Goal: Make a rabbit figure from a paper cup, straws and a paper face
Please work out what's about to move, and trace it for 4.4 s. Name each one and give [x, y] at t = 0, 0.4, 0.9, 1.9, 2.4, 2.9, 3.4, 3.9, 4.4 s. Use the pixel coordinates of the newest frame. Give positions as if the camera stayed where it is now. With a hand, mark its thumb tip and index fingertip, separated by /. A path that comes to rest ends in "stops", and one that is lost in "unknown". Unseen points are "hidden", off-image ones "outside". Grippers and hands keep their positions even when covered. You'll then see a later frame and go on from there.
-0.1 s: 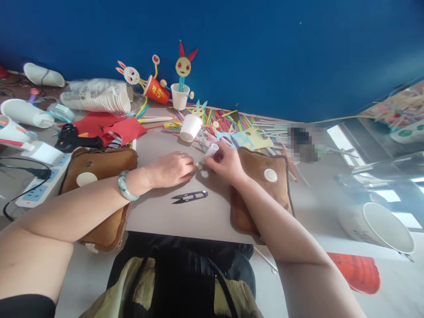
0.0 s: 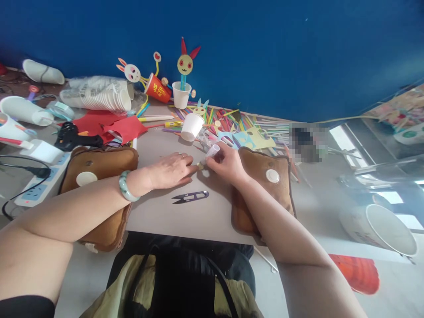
white glue tube: [211, 154] [208, 158] [206, 159] [212, 155] [208, 161] [211, 157] [210, 162] [212, 159] [211, 163]
left hand: [190, 176]/[195, 170] [189, 178]/[193, 171] [190, 181]/[192, 172] [189, 184]/[192, 172] stops
right hand: [208, 158]/[212, 157] [206, 162]/[206, 161] [205, 164]/[204, 163] [208, 160]/[209, 157] [205, 165]/[204, 162] [207, 160]/[208, 158] [208, 164]/[209, 162] [209, 160]/[214, 160] [207, 163]/[211, 164]

